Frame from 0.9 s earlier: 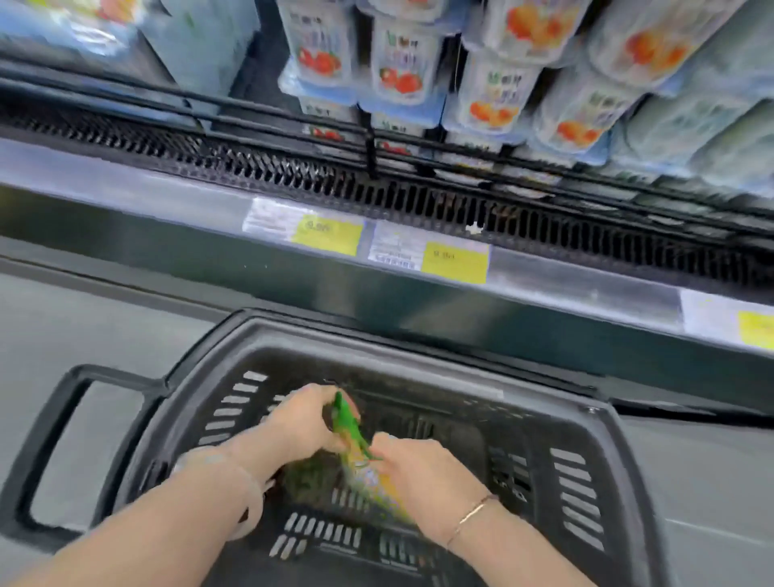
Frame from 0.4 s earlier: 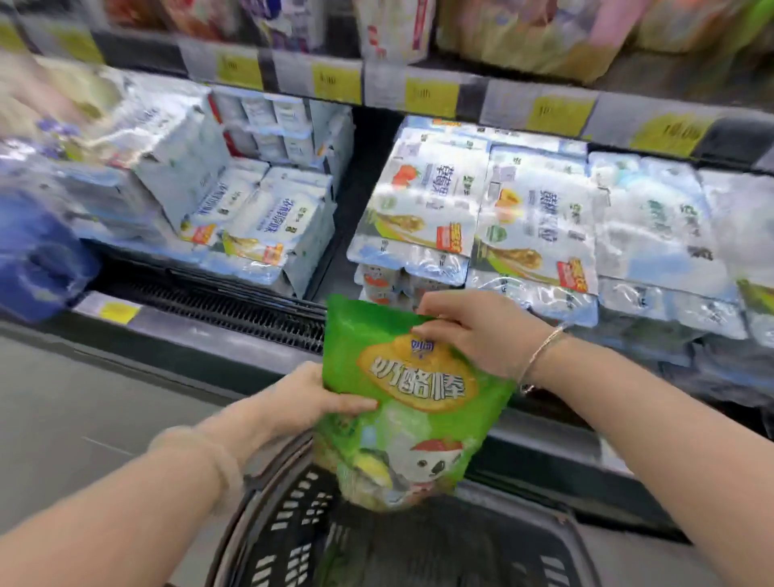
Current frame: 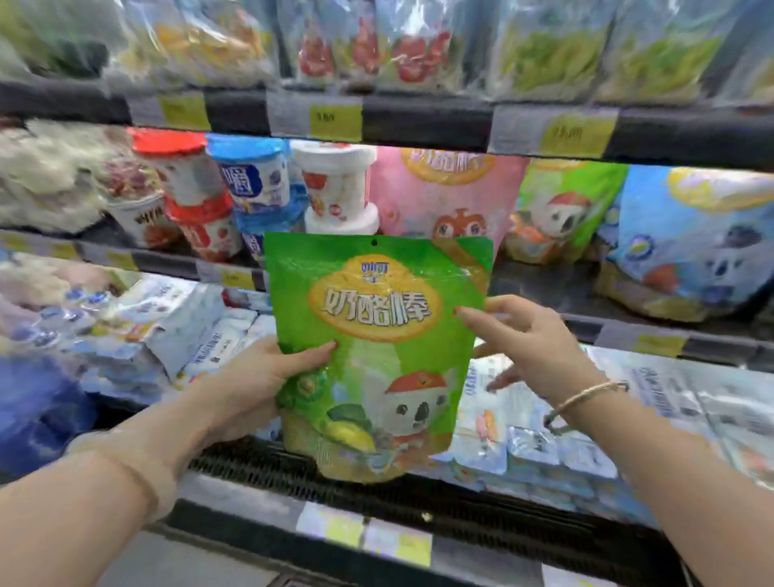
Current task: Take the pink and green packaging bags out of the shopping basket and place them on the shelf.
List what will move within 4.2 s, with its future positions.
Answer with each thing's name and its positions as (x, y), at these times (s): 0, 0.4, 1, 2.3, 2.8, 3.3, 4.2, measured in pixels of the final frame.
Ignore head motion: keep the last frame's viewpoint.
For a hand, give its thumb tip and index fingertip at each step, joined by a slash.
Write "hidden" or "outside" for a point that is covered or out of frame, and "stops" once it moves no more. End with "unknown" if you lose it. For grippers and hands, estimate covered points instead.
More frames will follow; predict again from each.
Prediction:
green cheese stick bag: (375, 357) (534, 310) (585, 219) (574, 216) (576, 213) (606, 203) (590, 201)
left hand: (333, 356)/(353, 353) (517, 264)/(496, 277) (535, 172)/(532, 162) (589, 265)/(654, 195) (565, 281)/(659, 175) (488, 262)/(444, 168) (447, 271)/(443, 165)
right hand: (452, 319)/(456, 319) (593, 272)/(630, 310) (674, 174)/(661, 193) (678, 240)/outside (655, 271)/(763, 243) (521, 272)/(543, 199) (520, 258)/(556, 153)

